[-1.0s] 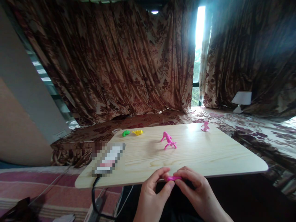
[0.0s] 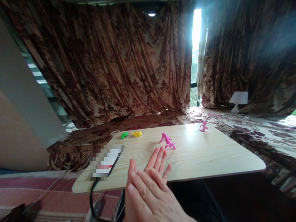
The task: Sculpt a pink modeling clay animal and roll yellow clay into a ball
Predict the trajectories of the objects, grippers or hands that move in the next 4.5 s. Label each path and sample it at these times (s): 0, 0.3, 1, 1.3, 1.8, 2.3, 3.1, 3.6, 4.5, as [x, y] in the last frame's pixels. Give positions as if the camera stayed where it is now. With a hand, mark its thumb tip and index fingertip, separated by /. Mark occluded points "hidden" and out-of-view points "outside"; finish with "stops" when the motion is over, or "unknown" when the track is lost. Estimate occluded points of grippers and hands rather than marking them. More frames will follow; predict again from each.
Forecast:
small pink clay strip: hidden hidden [157, 190] [156, 191] [161, 191] [166, 171] [170, 174] hidden hidden
right hand: [141, 201]/[135, 167] [144, 200]/[139, 167] [162, 189]/[157, 186] [162, 189]/[154, 189] [160, 194]/[156, 193] [170, 172]/[169, 171] [173, 159]/[167, 150] [166, 146]/[160, 137] [156, 162]/[153, 145]

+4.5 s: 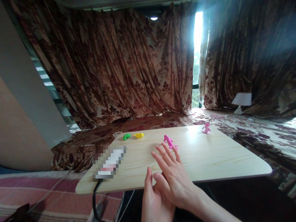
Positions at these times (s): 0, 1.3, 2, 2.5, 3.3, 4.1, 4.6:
pink clay animal: [169, 141] [169, 141] [171, 143] [162, 136] [162, 142] [167, 138] [168, 138]
small pink clay strip: hidden [177, 168] [200, 166] [200, 167] [187, 156] [177, 143] [177, 142]
left hand: [154, 167]/[173, 158] [172, 172]/[170, 167] [170, 134]/[168, 133] [166, 135]/[165, 133] [163, 143]/[164, 143] [167, 137]/[171, 138] [169, 137]/[171, 137]
right hand: [159, 163]/[156, 146] [176, 172]/[173, 171] [201, 167]/[197, 165] [200, 171]/[197, 168] [189, 157]/[185, 156] [179, 143]/[174, 143] [178, 142]/[175, 143]

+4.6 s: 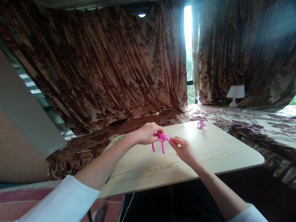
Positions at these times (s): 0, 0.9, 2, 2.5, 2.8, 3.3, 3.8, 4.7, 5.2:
pink clay animal: [161, 138] [157, 143] [154, 145] [154, 145] [150, 144] [149, 140] [151, 140] [150, 142] [149, 145]
small pink clay strip: [172, 141] [181, 153] stops
left hand: [160, 138]/[163, 137] [156, 142]/[158, 144] [153, 137]/[154, 135] [136, 164]/[138, 164] [139, 154]/[140, 154] [139, 143]/[145, 145] [134, 143]/[140, 143] [140, 150]/[141, 149] [144, 155]/[142, 155]
right hand: [170, 142]/[168, 143] [183, 145]/[180, 146] [184, 146]/[181, 146] [171, 149]/[168, 146] [151, 145]/[150, 142] [146, 142]/[144, 140] [148, 142]/[146, 141] [151, 143]/[149, 142] [150, 147]/[149, 145]

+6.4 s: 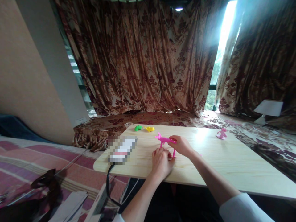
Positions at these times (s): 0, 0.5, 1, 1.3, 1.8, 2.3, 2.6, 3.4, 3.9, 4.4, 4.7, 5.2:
pink clay animal: [166, 141] [181, 143] stops
small pink clay strip: [196, 157] [196, 157] [197, 158] [189, 167] [190, 166] [191, 168] [194, 169] [192, 171] [194, 181] [190, 184] stops
left hand: [173, 157]/[171, 158] [169, 157]/[169, 158] [182, 166]/[184, 163] [186, 165]/[186, 163] [183, 166]/[185, 164] [188, 169]/[190, 162] [192, 170]/[195, 169] [188, 169]/[192, 168] [171, 158]/[188, 157] [171, 160]/[187, 159] [171, 160]/[187, 160] [170, 158]/[185, 156]
right hand: [170, 142]/[169, 142] [183, 140]/[180, 141] [196, 158]/[195, 160] [191, 168]/[188, 169] [197, 171]/[193, 171] [199, 172]/[197, 173] [198, 172]/[194, 169] [196, 176]/[192, 174] [191, 182]/[186, 180] [187, 183]/[182, 184] [185, 184]/[180, 186] [185, 183]/[179, 183]

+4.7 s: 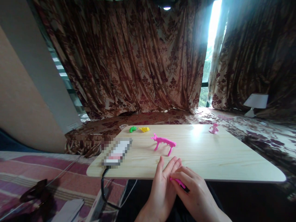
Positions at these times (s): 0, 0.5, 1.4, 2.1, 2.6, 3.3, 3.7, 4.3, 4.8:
small pink clay strip: [179, 182] [179, 182] [179, 183] [181, 167] [181, 169] [182, 171] [180, 168] [178, 167] [176, 166]
left hand: [162, 159]/[178, 157] [161, 157]/[176, 154] [163, 159]/[178, 157] [174, 167]/[179, 167] [180, 171]/[181, 167] [174, 168]/[177, 167] [176, 167]/[181, 167] [166, 159]/[189, 156] [163, 155]/[187, 153]
right hand: [176, 180]/[171, 183] [176, 180]/[170, 180] [175, 180]/[170, 183] [183, 171]/[182, 172] [184, 171]/[183, 169] [186, 175]/[183, 169] [186, 172]/[182, 164] [175, 156]/[175, 140] [170, 162]/[173, 138]

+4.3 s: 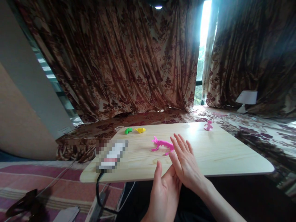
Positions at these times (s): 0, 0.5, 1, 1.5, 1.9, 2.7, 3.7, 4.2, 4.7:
small pink clay strip: [173, 167] [171, 166] [171, 169] [173, 166] [169, 164] [168, 157] [165, 157] [166, 156] [168, 155]
left hand: [161, 160]/[184, 155] [158, 156]/[181, 152] [158, 157]/[180, 151] [172, 164]/[173, 161] [168, 162]/[168, 156] [161, 159]/[170, 153] [152, 155]/[171, 148] stops
right hand: [170, 156]/[169, 139] [165, 162]/[167, 138] [165, 163]/[167, 140] [178, 148]/[174, 139] [175, 177]/[169, 158] [174, 184]/[167, 164] [167, 196]/[168, 162] [169, 189]/[170, 158] [170, 185]/[171, 156]

